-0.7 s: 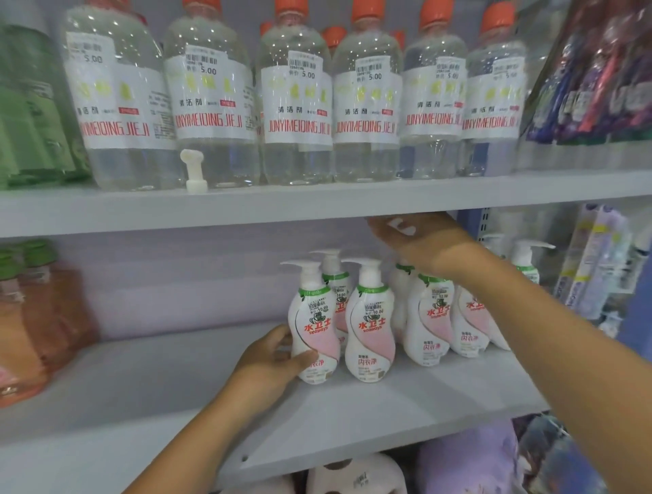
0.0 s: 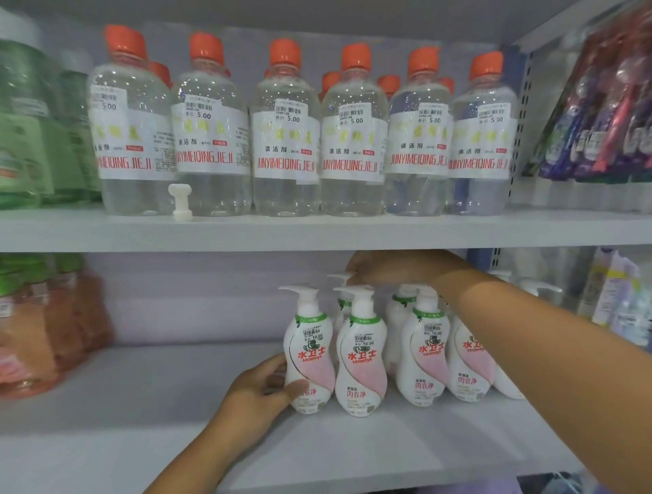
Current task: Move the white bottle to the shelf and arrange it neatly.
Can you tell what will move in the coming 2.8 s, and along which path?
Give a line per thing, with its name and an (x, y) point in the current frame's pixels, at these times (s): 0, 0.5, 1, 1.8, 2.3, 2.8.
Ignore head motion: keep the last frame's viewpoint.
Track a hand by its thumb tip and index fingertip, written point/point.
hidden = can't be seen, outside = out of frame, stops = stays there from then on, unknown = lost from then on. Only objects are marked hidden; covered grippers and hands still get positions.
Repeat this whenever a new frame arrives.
white pump bottle with pink label: (512, 356) (512, 356) (512, 356) (512, 356) (520, 344) (518, 343)
left hand: (305, 383)/(309, 357) (305, 383)/(310, 355) (306, 381)/(310, 359) (313, 381)/(318, 359) (320, 377)/(309, 352) (323, 378)/(302, 349)
right hand: (348, 283)/(347, 279) (357, 280)/(362, 284) (354, 303)/(350, 290) (364, 300)/(364, 286) (503, 353)/(528, 327) (496, 362)/(510, 342)

